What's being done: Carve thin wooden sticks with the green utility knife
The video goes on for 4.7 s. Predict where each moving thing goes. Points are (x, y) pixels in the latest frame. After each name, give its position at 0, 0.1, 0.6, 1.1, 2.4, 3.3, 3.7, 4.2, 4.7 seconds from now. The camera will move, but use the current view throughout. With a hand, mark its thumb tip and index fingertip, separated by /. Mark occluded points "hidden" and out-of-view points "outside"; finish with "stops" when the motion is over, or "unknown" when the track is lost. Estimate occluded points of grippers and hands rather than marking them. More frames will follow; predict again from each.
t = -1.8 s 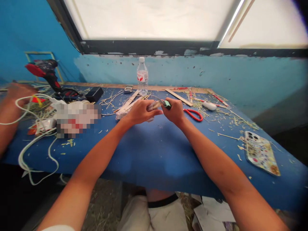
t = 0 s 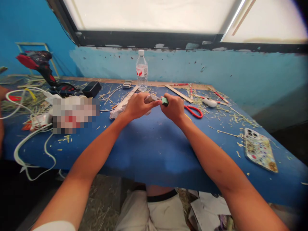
green and black utility knife: (165, 101) (164, 101) (163, 101) (162, 100) (164, 103) (164, 101) (164, 103) (176, 94) (172, 96)
left hand: (161, 102)/(145, 106) (161, 102)/(144, 106) (161, 100)/(146, 106) (160, 98)/(145, 103) (161, 111)/(146, 110) (150, 106)/(144, 108) (152, 109)/(146, 111) (155, 101)/(148, 102) (150, 96)/(147, 101)
right hand: (161, 101)/(162, 102) (161, 101)/(162, 102) (160, 101)/(161, 102) (161, 98)/(162, 100) (160, 105)/(164, 108) (159, 103)/(162, 105) (160, 103)/(163, 105) (170, 93)/(175, 99) (167, 97)/(172, 100)

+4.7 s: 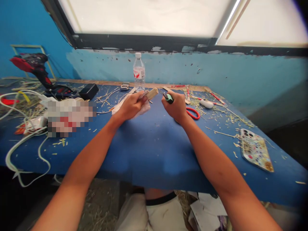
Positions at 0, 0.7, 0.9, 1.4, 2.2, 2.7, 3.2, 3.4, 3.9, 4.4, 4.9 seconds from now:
bundle of wooden sticks in clear plastic wrap: (142, 102) (142, 106) (142, 105) (142, 105) (143, 106) (142, 103) (146, 107) stops
left hand: (146, 98)/(144, 103) (148, 102)/(143, 108) (149, 101)/(145, 107) (152, 101)/(153, 96) (150, 102)/(148, 105) (150, 98)/(148, 92) (150, 107)/(151, 105) (151, 107)/(150, 107) (152, 103)/(149, 106) (151, 106)/(145, 106) (151, 108)/(146, 107)
right hand: (163, 99)/(169, 102) (157, 102)/(167, 106) (161, 90)/(162, 102) (160, 93)/(163, 103) (157, 92)/(161, 103) (155, 96)/(159, 105) (158, 96)/(162, 104) (158, 96)/(161, 104) (165, 87)/(168, 100) (159, 101)/(164, 105) (160, 102)/(164, 106)

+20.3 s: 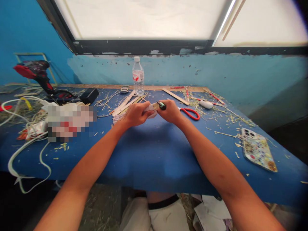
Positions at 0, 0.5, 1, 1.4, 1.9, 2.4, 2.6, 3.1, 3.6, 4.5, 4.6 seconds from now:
right hand: (159, 109)/(163, 111) (159, 109)/(163, 111) (159, 109)/(162, 111) (159, 109)/(162, 111) (159, 109)/(162, 111) (162, 105)/(169, 107) (160, 108)/(167, 109) stops

